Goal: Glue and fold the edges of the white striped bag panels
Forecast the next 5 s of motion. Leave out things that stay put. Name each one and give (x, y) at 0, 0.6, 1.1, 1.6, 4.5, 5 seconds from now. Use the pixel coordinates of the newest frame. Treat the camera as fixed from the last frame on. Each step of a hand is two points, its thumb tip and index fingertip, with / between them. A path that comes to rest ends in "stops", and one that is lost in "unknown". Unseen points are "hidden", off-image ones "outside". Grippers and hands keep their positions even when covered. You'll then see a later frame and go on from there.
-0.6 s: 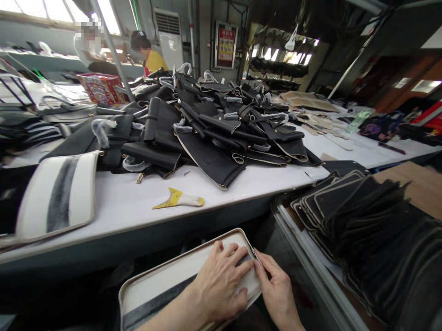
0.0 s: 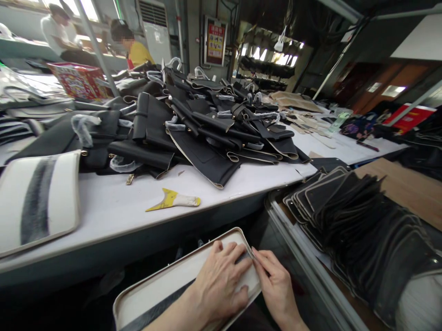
white bag panel with dark stripe: (188, 291) (188, 295) (192, 295) (189, 291) (199, 280) (202, 288)
left hand: (251, 290)/(251, 271) (251, 295)/(249, 267) (253, 292)/(257, 264) (240, 280)/(247, 249) (223, 248)/(226, 234) (182, 266)/(181, 260)
right hand: (256, 261)/(249, 250) (258, 264)/(247, 256) (255, 262)/(252, 271) (245, 253)/(253, 248) unknown

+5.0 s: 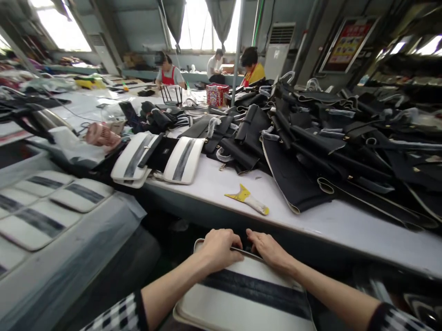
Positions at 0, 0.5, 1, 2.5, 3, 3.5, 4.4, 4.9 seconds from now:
white bag panel with dark stripe: (247, 290) (239, 288) (229, 286) (218, 282) (221, 286) (243, 290) (242, 281) (242, 288)
yellow scraper with taped handle: (248, 200) (248, 200) (248, 200) (248, 200) (248, 200) (248, 200) (244, 195) (283, 221)
left hand: (239, 256)/(239, 250) (223, 252)/(229, 248) (215, 252)/(219, 245) (200, 250)/(204, 259) unknown
right hand: (246, 228)/(247, 246) (238, 236)/(243, 253) (228, 240)/(235, 255) (196, 245)/(194, 251) (204, 248)/(199, 243) (253, 259)/(242, 250) (240, 200)/(245, 192) (278, 229)/(276, 227)

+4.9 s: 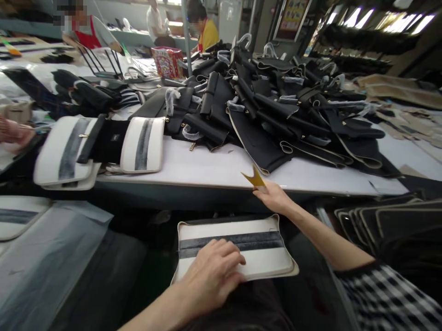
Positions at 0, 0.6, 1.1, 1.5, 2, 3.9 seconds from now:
yellow scraper with taped handle: (259, 184) (270, 192) (287, 197) (283, 200) (251, 178) (249, 177)
left hand: (243, 271)/(242, 265) (258, 288)/(257, 288) (264, 275)/(261, 278) (262, 269)/(258, 279) (266, 269)/(262, 278) (281, 267)/(281, 272)
right hand: (255, 192)/(253, 190) (265, 194)/(266, 191) (278, 200)/(281, 205) (277, 208)/(284, 190) (267, 193)/(265, 187) (301, 272)/(294, 265)

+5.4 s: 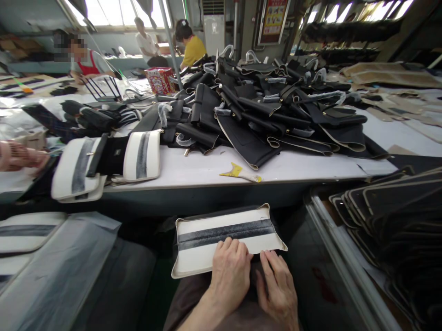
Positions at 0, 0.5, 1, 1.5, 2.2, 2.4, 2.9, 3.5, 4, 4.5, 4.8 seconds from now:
left hand: (246, 252)/(247, 260) (230, 263)/(230, 267) (220, 263)/(219, 265) (212, 271)/(211, 270) (198, 266)/(200, 273) (198, 263)/(200, 272) (184, 275)/(185, 276) (185, 270)/(184, 273) (184, 266)/(185, 259) (200, 263)/(204, 232) (220, 265)/(231, 224)
right hand: (262, 272)/(263, 254) (247, 274)/(250, 256) (240, 275)/(239, 257) (232, 279)/(226, 261) (232, 285)/(221, 271) (226, 286)/(214, 271) (218, 287)/(211, 273) (207, 289)/(196, 272) (208, 284)/(194, 272) (243, 181)/(242, 174) (242, 175)/(241, 173)

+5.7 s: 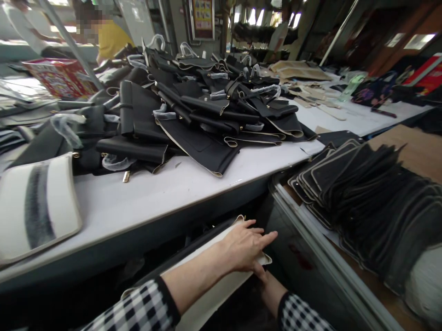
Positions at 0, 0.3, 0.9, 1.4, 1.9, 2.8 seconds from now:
white bag panel with dark stripe: (204, 276) (213, 271) (218, 276) (218, 273) (220, 272) (224, 268)
yellow scraper with taped handle: hidden hidden (294, 254) (298, 280) (291, 278) (275, 276)
left hand: (270, 278)/(279, 235) (267, 279)/(283, 250) (270, 289)/(277, 254) (271, 266)/(275, 243) (267, 262)/(268, 247) (262, 249)/(267, 252)

